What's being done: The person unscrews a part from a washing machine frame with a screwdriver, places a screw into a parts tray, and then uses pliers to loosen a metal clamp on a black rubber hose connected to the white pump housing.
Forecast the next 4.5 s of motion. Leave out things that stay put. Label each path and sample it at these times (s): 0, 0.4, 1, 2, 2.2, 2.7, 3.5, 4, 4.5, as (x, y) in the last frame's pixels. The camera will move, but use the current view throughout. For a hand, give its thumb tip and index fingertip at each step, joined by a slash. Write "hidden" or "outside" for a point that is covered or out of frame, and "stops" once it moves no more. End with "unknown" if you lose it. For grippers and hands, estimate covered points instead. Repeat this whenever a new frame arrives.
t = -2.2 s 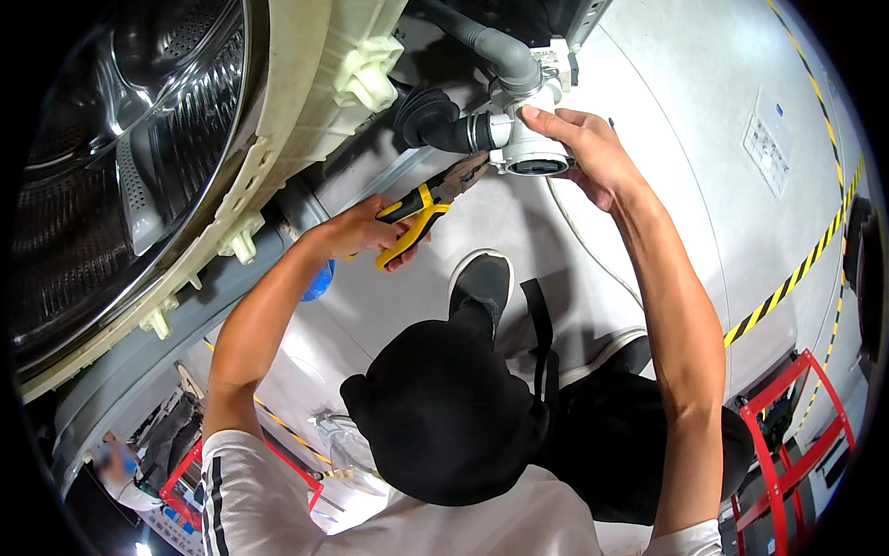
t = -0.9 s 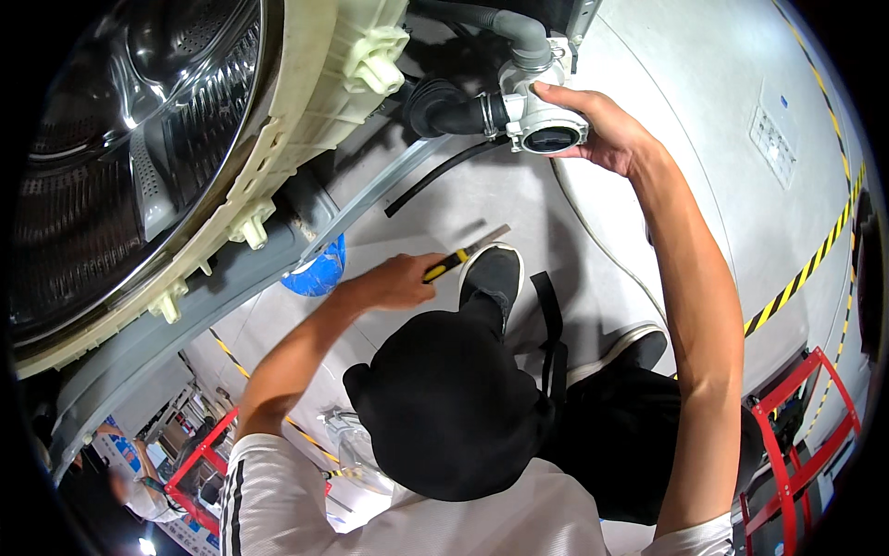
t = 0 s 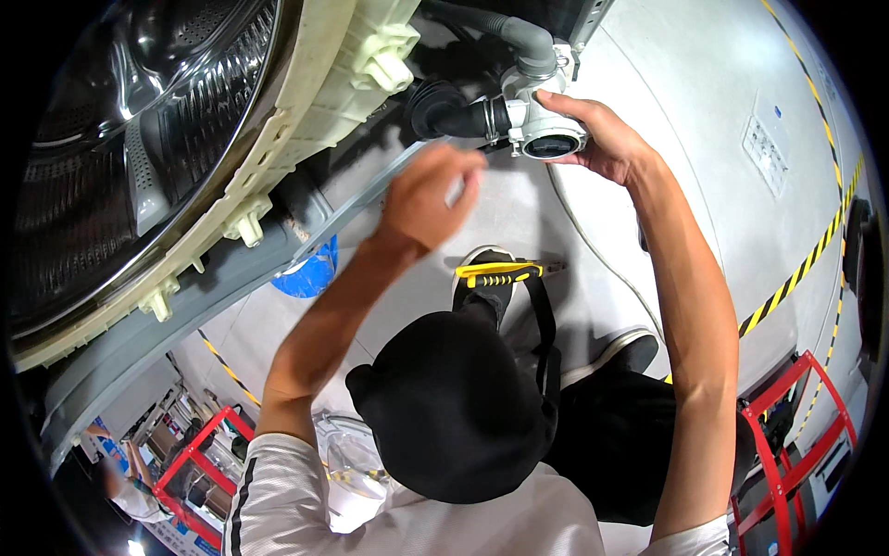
yellow and black pliers: (511, 272) (511, 272) (511, 272) (519, 272) (523, 273) (513, 263) (441, 227) (454, 209) (461, 201)
left hand: (468, 180)/(478, 162) (497, 146)/(493, 99) (496, 150)/(487, 104) (504, 301)/(509, 268) (506, 299)/(511, 269) (501, 282)/(494, 267) (416, 270)/(422, 242) (417, 249)/(430, 221) (425, 240)/(438, 216)

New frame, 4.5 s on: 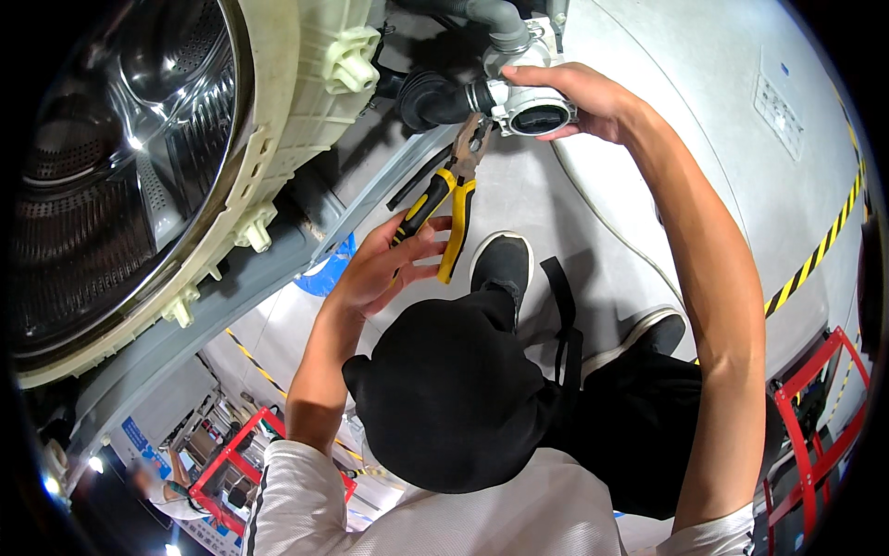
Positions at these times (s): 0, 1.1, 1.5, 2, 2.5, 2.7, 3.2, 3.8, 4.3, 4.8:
yellow and black pliers: (451, 189) (421, 170) (421, 173) (421, 170) (420, 176) (423, 183) (436, 184) (449, 193) (465, 196) (472, 197)
left hand: (425, 232)/(439, 206) (388, 202)/(407, 194) (387, 210)/(411, 197) (383, 206)/(406, 194) (386, 220)/(412, 201) (393, 228)/(415, 208) (409, 233)/(434, 212) (441, 243)/(456, 221) (464, 244)/(477, 232) (482, 238)/(487, 219)
right hand: (506, 69)/(512, 97) (506, 78)/(511, 92) (504, 73)/(510, 95) (502, 72)/(511, 94) (503, 73)/(511, 93) (504, 74)/(510, 92) (506, 76)/(511, 93) (526, 64)/(518, 85) (580, 102)/(545, 120) (499, 208)/(480, 218)

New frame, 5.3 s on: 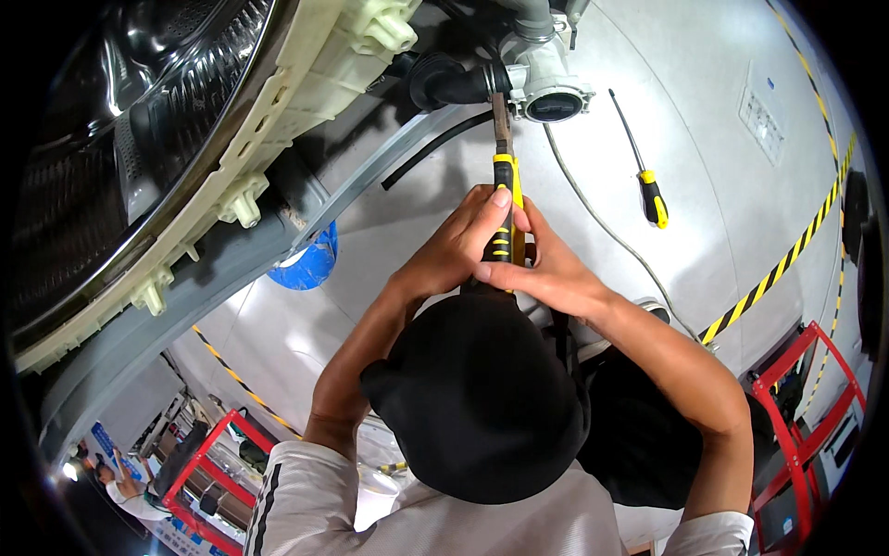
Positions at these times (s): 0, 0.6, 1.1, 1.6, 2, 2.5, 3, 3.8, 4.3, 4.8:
yellow and black pliers: (506, 181) (537, 180) (541, 180) (519, 182) (485, 186) (451, 186) (447, 189) (577, 212) (564, 243) (582, 227)
white pump housing: (546, 79) (546, 79) (546, 79) (546, 79) (546, 79) (546, 79) (546, 79) (546, 79) (537, 78) (529, 64)
left hand: (503, 192)/(515, 220) (545, 222)/(548, 219) (531, 173)/(541, 182) (520, 183)/(519, 181) (520, 231)/(501, 190) (457, 233)/(459, 188) (426, 243)/(440, 204) (535, 254)/(535, 213) (547, 47)/(505, 38) outside/(493, 11)
right hand: (485, 270)/(500, 199) (535, 250)/(534, 199) (541, 254)/(543, 185) (515, 254)/(534, 187) (466, 273)/(506, 183) (463, 234)/(471, 171) (456, 213)/(452, 174) (539, 201)/(539, 181) (543, 216)/(527, 227) (552, 225)/(545, 219)

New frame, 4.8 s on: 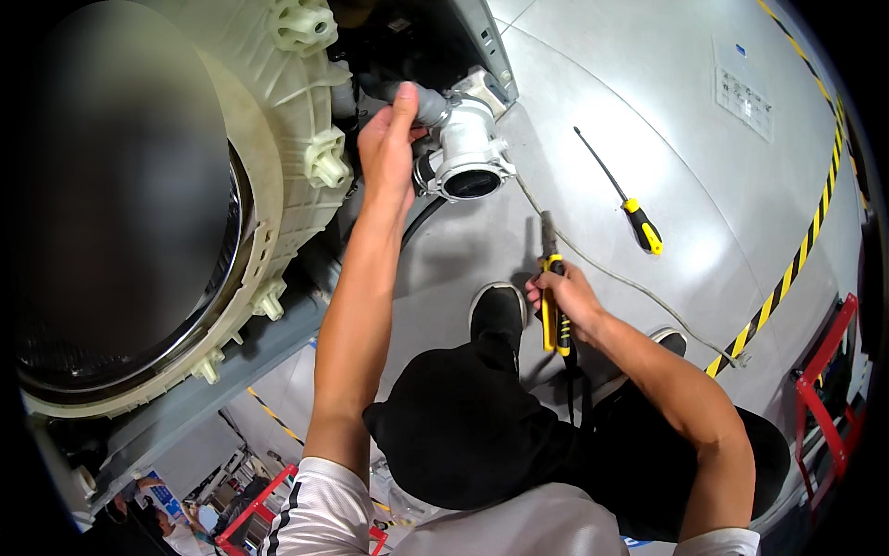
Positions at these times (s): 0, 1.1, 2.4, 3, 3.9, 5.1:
yellow and black pliers: (554, 281) (573, 190) (605, 216) (605, 224) stops
white pump housing: (468, 145) (484, 144) (474, 156) (475, 163) (470, 175) (462, 178)
left hand: (407, 88)/(430, 100) (514, 199)/(503, 177) (448, 155)/(439, 114) (446, 170)/(439, 129) (453, 101)/(445, 104) (471, 92)/(457, 100)
right hand: (539, 280)/(535, 273) (571, 215)/(568, 177) (612, 228)/(604, 206) (525, 135)/(531, 146) (469, 121)/(477, 123) (460, 123)/(470, 128)

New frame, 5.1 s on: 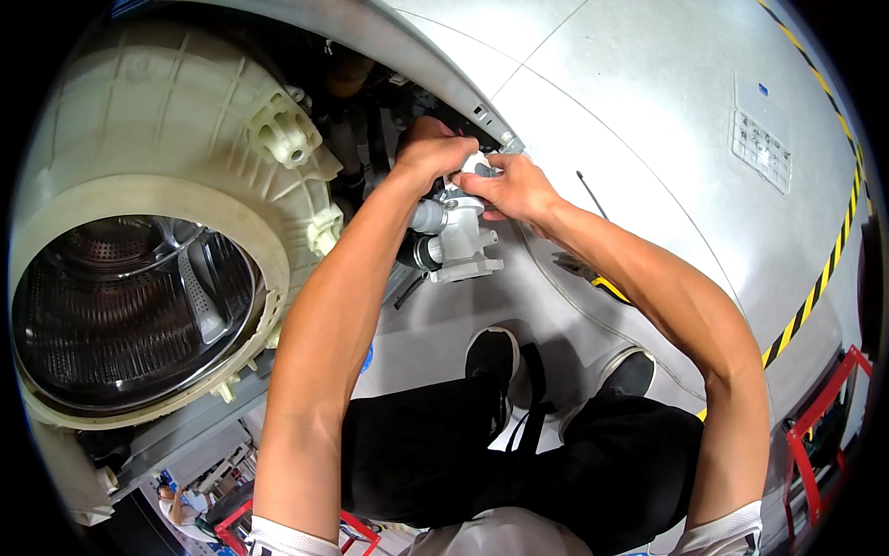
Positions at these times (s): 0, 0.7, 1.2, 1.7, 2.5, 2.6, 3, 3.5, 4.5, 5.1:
white pump housing: (463, 232) (470, 231) (475, 232) (476, 237) (470, 239) (468, 238) (464, 243) (467, 251) (463, 249) (454, 250)
left hand: (474, 146)/(461, 153) (485, 147)/(476, 155) (477, 145)/(471, 152) (468, 124)/(466, 131) (484, 146)/(466, 157) (484, 144)/(465, 156) (482, 157)/(465, 164) (499, 160)/(488, 156) (462, 149)/(458, 158) (483, 161)/(455, 171)
right hand: (460, 182)/(472, 183) (469, 183)/(484, 165) (470, 184)/(484, 159) (480, 192)/(493, 169) (472, 191)/(500, 174) (469, 190)/(496, 171) (471, 198)/(490, 182) (479, 207)/(489, 198) (468, 206)/(476, 186) (462, 207)/(473, 194)

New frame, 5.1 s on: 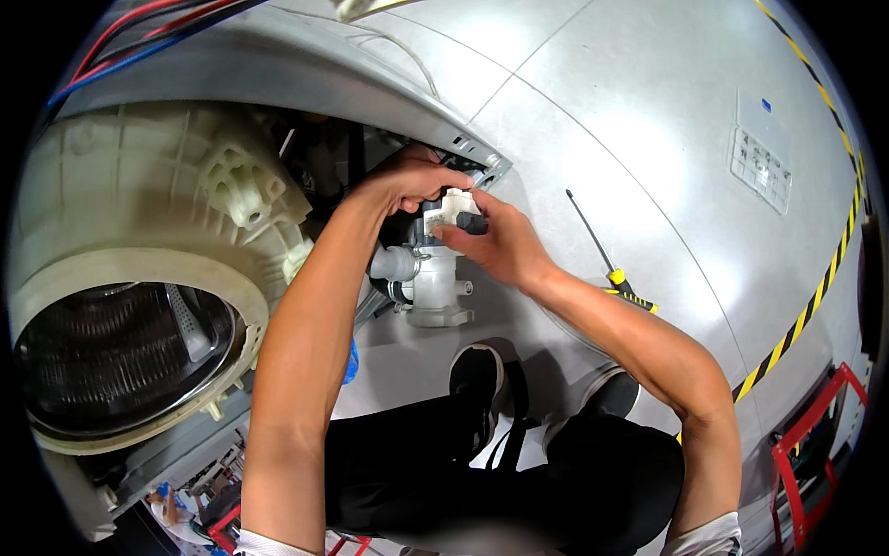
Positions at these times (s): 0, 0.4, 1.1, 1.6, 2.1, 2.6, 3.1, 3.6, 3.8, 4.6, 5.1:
left hand: (468, 182)/(439, 192) (471, 178)/(455, 188) (455, 173)/(448, 175) (474, 174)/(460, 185) (480, 181)/(461, 189) (469, 168)/(465, 174) (464, 171)/(460, 171) (462, 170)/(456, 171) (467, 167)/(462, 168) (477, 176)/(467, 187) (457, 166)/(459, 183)
right hand: (444, 231)/(457, 216) (446, 231)/(465, 219) (447, 228)/(469, 201) (450, 227)/(469, 203) (445, 224)/(477, 198) (443, 225)/(476, 196) (447, 221)/(475, 192) (446, 220)/(468, 196) stops

